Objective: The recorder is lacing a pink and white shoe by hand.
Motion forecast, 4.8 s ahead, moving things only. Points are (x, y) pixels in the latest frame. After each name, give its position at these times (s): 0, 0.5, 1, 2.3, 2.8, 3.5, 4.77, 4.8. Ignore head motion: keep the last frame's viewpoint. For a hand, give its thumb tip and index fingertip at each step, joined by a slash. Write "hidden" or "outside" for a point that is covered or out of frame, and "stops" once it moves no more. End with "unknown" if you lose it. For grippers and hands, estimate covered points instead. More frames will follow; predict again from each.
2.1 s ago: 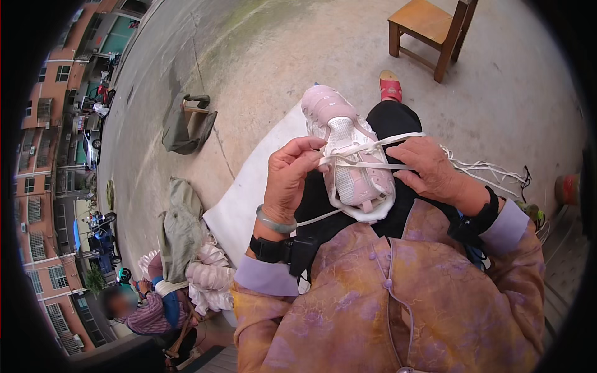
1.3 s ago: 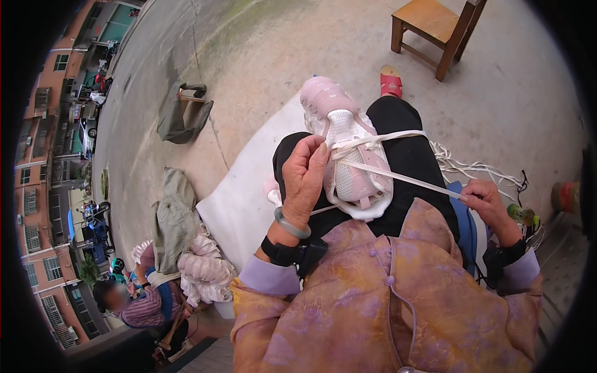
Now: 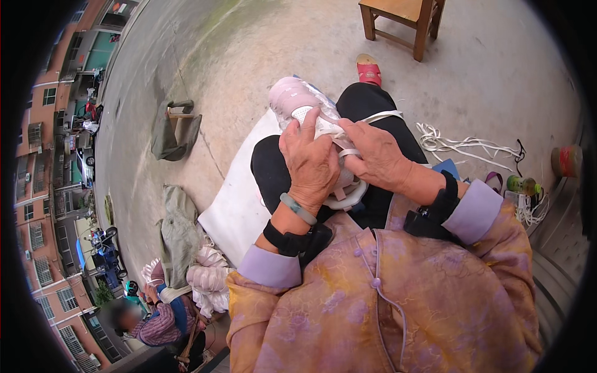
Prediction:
pink and white sneaker: (317, 112) (318, 139) (318, 138) (320, 139) (323, 137) (313, 131) (329, 139) (329, 139)
white shoelace: (334, 132) (323, 147) (318, 146) (320, 147) (324, 143) (358, 216) (324, 141) (321, 142)
left hand: (331, 147)/(329, 143) (199, 260)/(197, 261) (290, 177)/(283, 156) (272, 205)/(271, 205) (281, 196)/(281, 199) (350, 274)/(347, 270) (153, 230)/(156, 237) (147, 232)/(151, 238)
right hand: (350, 155)/(342, 127) (347, 169)/(355, 114) (336, 135)/(337, 118) (341, 143)/(347, 135) (369, 163)/(363, 141) (339, 169)/(324, 149) (543, 130)/(543, 139) (549, 132)/(548, 140)

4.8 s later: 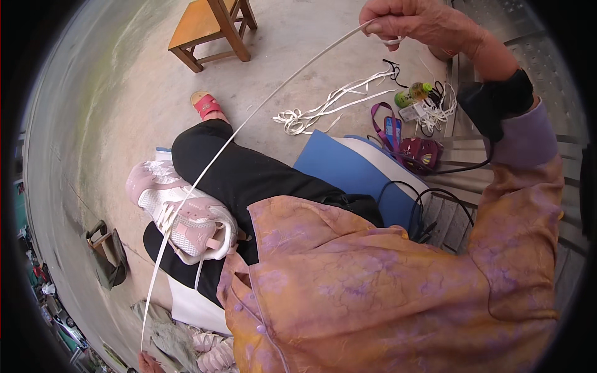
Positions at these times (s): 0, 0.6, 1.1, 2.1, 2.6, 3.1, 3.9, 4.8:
pink and white sneaker: (180, 209) (180, 209) (180, 209) (176, 208) (173, 209) (175, 208) (172, 211) (168, 215)
white shoelace: (171, 218) (182, 211) (183, 212) (178, 211) (176, 212) (178, 211) (178, 211) (176, 218)
left hand: (139, 351)/(145, 354) (173, 288)/(180, 293) (172, 240)/(180, 242) (167, 243)/(164, 239) (168, 241)/(161, 234) (171, 235)/(162, 227) (195, 237)/(168, 231) (186, 238)/(174, 228)
right hand: (371, 30)/(380, 40) (269, 149)/(279, 164) (200, 192)/(204, 196) (194, 193)/(192, 189) (195, 205)/(194, 205) (197, 201)/(190, 199) (210, 209)/(192, 193) (204, 231)/(204, 229)

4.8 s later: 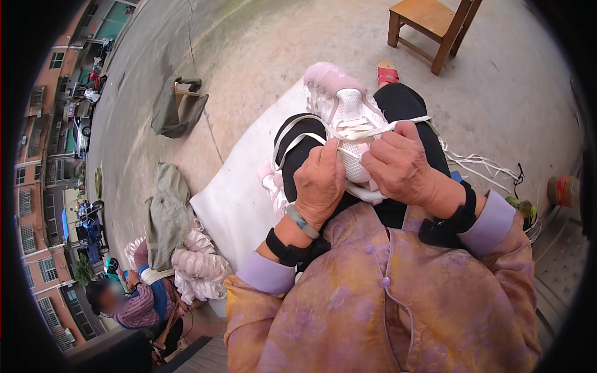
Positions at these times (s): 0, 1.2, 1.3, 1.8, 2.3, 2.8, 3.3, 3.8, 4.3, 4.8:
pink and white sneaker: (347, 126) (353, 127) (352, 128) (352, 127) (351, 131) (361, 124) (361, 124) (361, 124) (356, 122) (350, 121)
white shoelace: (351, 135) (356, 129) (355, 131) (355, 134) (355, 137) (388, 132) (374, 136) (358, 135) stops
left hand: (335, 157)/(334, 140) (302, 140)/(300, 157) (299, 148)/(295, 171) (302, 155)/(296, 163) (327, 161)/(328, 148) (505, 168)/(484, 155) (283, 132)/(283, 140) (383, 178)/(391, 184) (358, 168)/(356, 162) (345, 166)/(344, 160)
right hand: (372, 168)/(376, 166) (404, 165)/(398, 144) (400, 166)/(397, 149) (377, 151)/(382, 143) (481, 160)/(484, 160) (554, 222)/(553, 206) (463, 147)/(453, 147) (389, 169)/(392, 158) (387, 166)/(383, 154) (376, 158)/(376, 147)

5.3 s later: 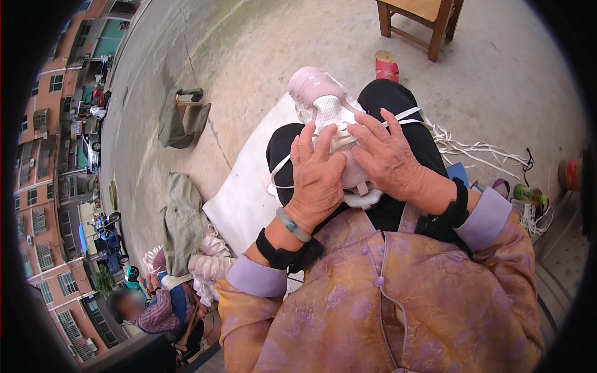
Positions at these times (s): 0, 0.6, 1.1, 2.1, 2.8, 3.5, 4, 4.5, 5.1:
pink and white sneaker: (334, 123) (332, 130) (329, 116) (334, 134) (337, 138) (334, 136) (330, 130) (331, 127) (336, 137)
left hand: (335, 166)/(338, 160) (334, 163)/(335, 156) (344, 156)/(343, 149) (338, 169)/(336, 159) (327, 182)/(318, 186) (316, 161)/(315, 148) (342, 155)/(342, 151) (353, 153)/(352, 148) (226, 216)/(227, 217)
right hand: (363, 161)/(362, 153) (362, 164)/(360, 155) (363, 160)/(359, 150) (364, 158)/(361, 148) (369, 157)/(373, 146) (493, 168)/(497, 165) (366, 176)/(366, 145) (369, 165)/(364, 144) (373, 168)/(368, 144)

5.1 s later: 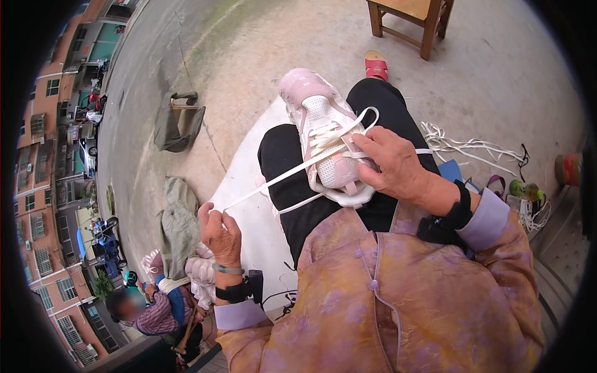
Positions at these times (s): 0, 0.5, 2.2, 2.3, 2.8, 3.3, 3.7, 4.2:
left hand: (220, 216)/(221, 217) (287, 174)/(282, 160) (317, 173)/(318, 168) (324, 177)/(322, 170) (333, 183)/(334, 176) (334, 184)/(335, 180) (336, 183)/(337, 176) (330, 184)/(330, 182)

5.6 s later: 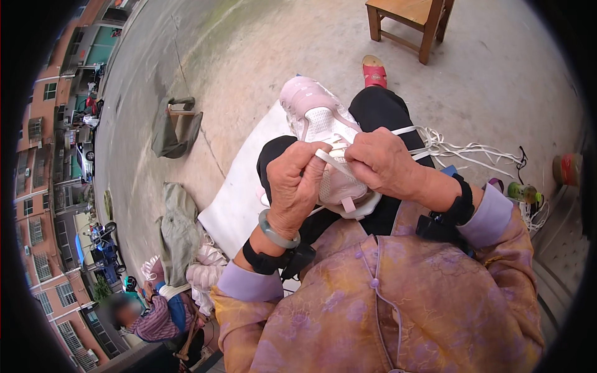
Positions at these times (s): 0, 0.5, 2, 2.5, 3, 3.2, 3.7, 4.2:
pink and white sneaker: (326, 131) (323, 132) (325, 139) (325, 138) (326, 144) (329, 152) stops
left hand: (322, 156)/(325, 150) (319, 149)/(324, 143) (331, 182)/(327, 167) (336, 181)/(330, 166) (315, 184)/(313, 181) (243, 200)/(242, 200) (286, 243)/(289, 228) outside
right hand: (353, 165)/(354, 161) (347, 164)/(346, 162) (351, 164)/(348, 161) (352, 165)/(350, 163) (349, 175)/(339, 165) (357, 164)/(355, 160) (440, 160)/(417, 153) (379, 190)/(375, 156)

